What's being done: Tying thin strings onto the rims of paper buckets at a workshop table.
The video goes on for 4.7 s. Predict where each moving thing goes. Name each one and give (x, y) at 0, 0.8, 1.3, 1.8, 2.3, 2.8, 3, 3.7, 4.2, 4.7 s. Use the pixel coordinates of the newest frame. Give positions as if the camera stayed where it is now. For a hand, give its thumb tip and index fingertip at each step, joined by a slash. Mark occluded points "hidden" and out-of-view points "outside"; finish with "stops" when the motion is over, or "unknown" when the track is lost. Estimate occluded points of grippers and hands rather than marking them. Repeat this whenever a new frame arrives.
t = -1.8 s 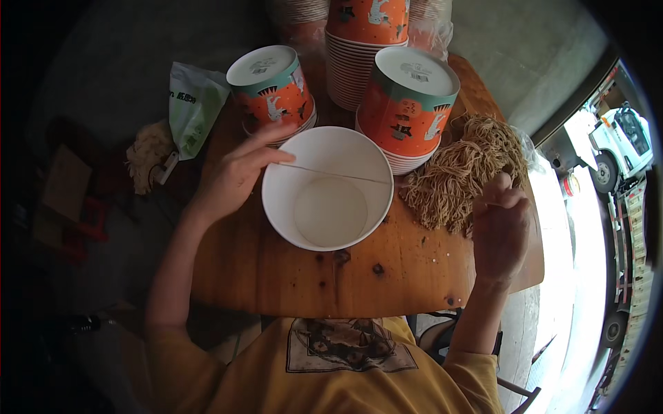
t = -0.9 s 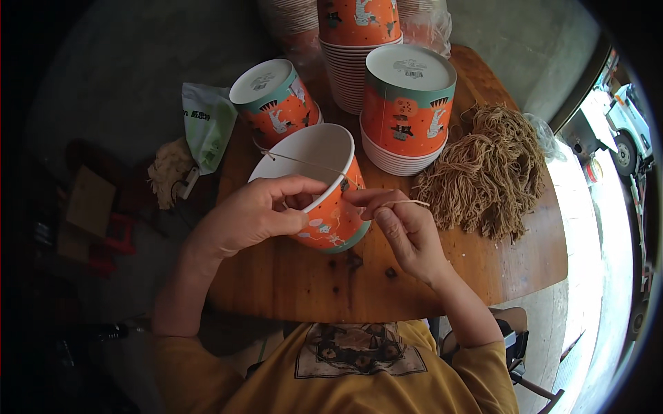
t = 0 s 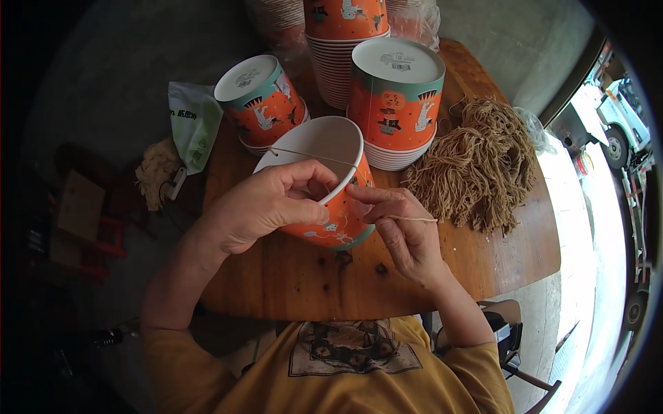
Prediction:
orange paper bucket: (319, 182) (322, 181) (323, 179) (323, 179) (323, 182) (328, 203) (330, 200) (353, 202) stops
thin tan string: (355, 171) (363, 186) (356, 176) (361, 176) (355, 179) (372, 204) (376, 191) (397, 202) (394, 179) (398, 167)
left hand: (329, 213)/(340, 192) (332, 212)/(342, 190) (343, 215)/(352, 190) (345, 218)/(356, 182) (357, 222)/(367, 196) (360, 211)/(355, 208) (369, 199)/(368, 202) (404, 213)/(418, 201) (414, 211)/(413, 221) (420, 217)/(421, 221)
right hand: (376, 218)/(370, 218) (423, 228)/(416, 222) (373, 209)/(377, 209) (374, 213)/(377, 225) (376, 218)/(375, 230) (391, 242)/(390, 231) (408, 232)/(410, 223) (401, 201)/(393, 189) (409, 200)/(402, 180) (445, 175)/(443, 165)

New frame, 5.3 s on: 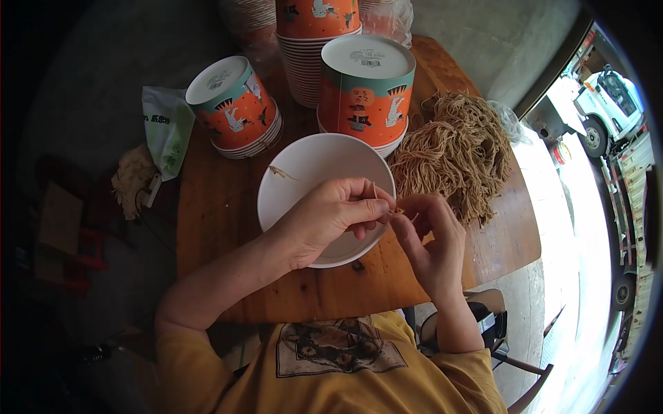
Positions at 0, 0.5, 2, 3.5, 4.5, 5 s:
thin tan string: (375, 197) (378, 201) (379, 222) (385, 224) (387, 216) (388, 218)
left hand: (385, 202)/(392, 207) (384, 208)/(390, 206) (370, 230)/(372, 207) (380, 230)/(377, 216) (388, 224)/(376, 216) (383, 220)/(373, 212)
right hand: (394, 214)/(408, 208) (376, 232)/(388, 229) (388, 235)/(395, 228) (387, 237)/(395, 228) (391, 232)/(398, 223) (395, 235)/(401, 220)

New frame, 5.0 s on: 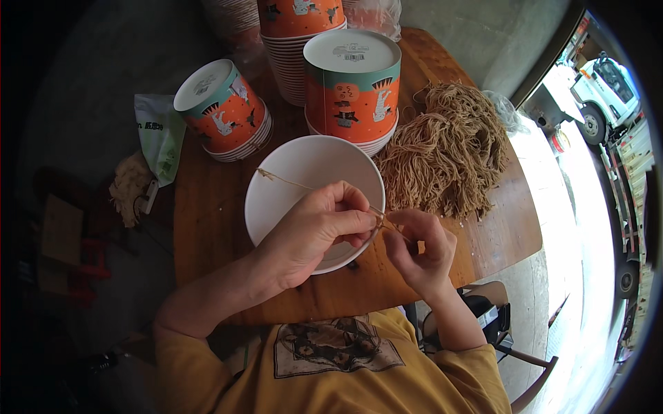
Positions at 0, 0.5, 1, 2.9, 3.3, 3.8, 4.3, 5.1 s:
left hand: (373, 218)/(363, 210) (372, 207)/(363, 203) (369, 212)/(361, 205) (373, 209)/(364, 203) (373, 219)/(370, 200) (365, 220)/(360, 207) (362, 219)/(361, 211) (361, 211)/(360, 204)
right hand: (387, 233)/(393, 217) (393, 221)/(389, 214) (386, 221)/(385, 211) (382, 221)/(383, 210) (382, 218)/(382, 210) (381, 216)/(380, 210) (375, 220)/(378, 214) (376, 222)/(378, 217)

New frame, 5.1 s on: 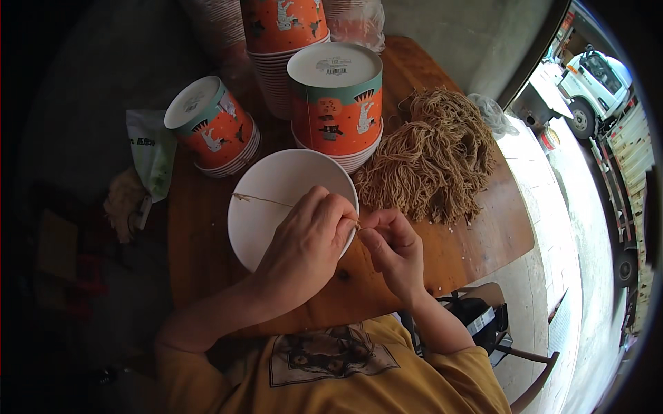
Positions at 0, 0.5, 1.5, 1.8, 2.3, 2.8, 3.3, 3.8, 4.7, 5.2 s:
orange paper bucket: (293, 213) (293, 211) (288, 215) (287, 203) (290, 200) (282, 202) (258, 253) (208, 107) (208, 118) (208, 118)
thin tan string: (356, 225) (355, 225) (348, 235) (379, 225) (331, 218) (329, 222) (320, 199) hidden hidden hidden
left hand: (347, 221)/(347, 215) (343, 222)/(342, 218) (346, 262)/(336, 231) (326, 260)/(326, 234) (338, 256)/(353, 230) (321, 252)/(340, 223) (236, 211)/(245, 178) (159, 65)/(174, 58) (171, 159)/(181, 153) (318, 161)/(295, 132)
right hand: (364, 231)/(365, 227) (373, 231)/(372, 224) (388, 240)/(391, 231) (397, 238)/(399, 234) (368, 269)/(361, 264) (364, 283)/(353, 283) (355, 223)/(349, 202) (208, 103)/(225, 51) (210, 88)/(215, 46) (318, 98)/(319, 67)

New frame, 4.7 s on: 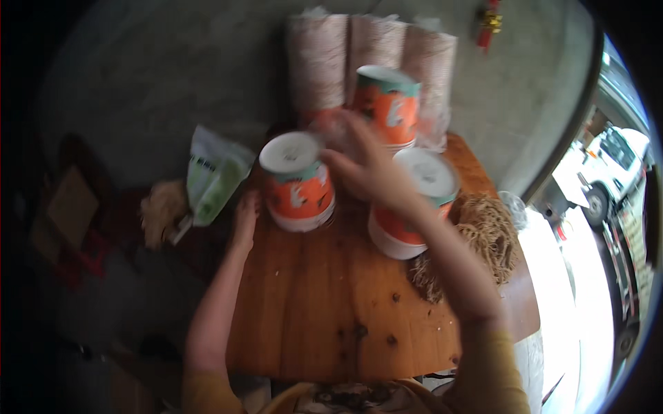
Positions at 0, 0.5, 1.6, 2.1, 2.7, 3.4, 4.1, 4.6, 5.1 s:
orange paper bucket: (416, 199) (416, 198) (374, 274) (370, 275) (351, 263) (379, 250) (362, 273) (359, 268) (365, 267)
thin tan string: hidden hidden hidden hidden (419, 322) (409, 283) (397, 294) (385, 286) (396, 288)
left hand: (243, 195)/(251, 192) (382, 241)/(370, 212) (357, 311)/(354, 299) (364, 305)/(373, 292) (318, 266)/(331, 246) (389, 286)/(392, 263) (360, 292)/(375, 263) (362, 295)/(377, 265) (373, 307)/(390, 276)
right hand: (329, 156)/(338, 117) (407, 193)/(410, 165) (459, 299)/(455, 285) (449, 293)/(448, 286) (364, 346)/(360, 340) (410, 284)/(405, 284) (391, 297)/(397, 297) stops

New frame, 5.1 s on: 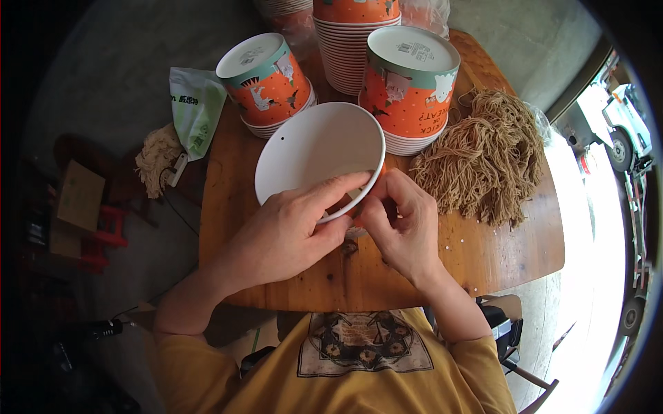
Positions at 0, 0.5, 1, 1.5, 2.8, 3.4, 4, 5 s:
orange paper bucket: (321, 166) (333, 174) (339, 165) (344, 166) stops
thin tan string: (375, 193) (390, 195) (405, 198) (410, 177) (415, 178) (413, 175) (410, 193) (404, 192)
left hand: (343, 220)/(363, 176) (377, 205)/(372, 198) (394, 174)/(391, 174) (404, 183)/(401, 183) (413, 179)/(415, 181) (405, 183)/(406, 175) (401, 194)/(404, 175) (394, 192)/(397, 180)
right hand: (369, 199)/(378, 204) (387, 213)/(392, 215) (418, 202)/(427, 202) (419, 168)/(418, 174) (405, 204)/(414, 198) (429, 194)/(432, 172) (418, 201)/(423, 191) (409, 197)/(418, 191)

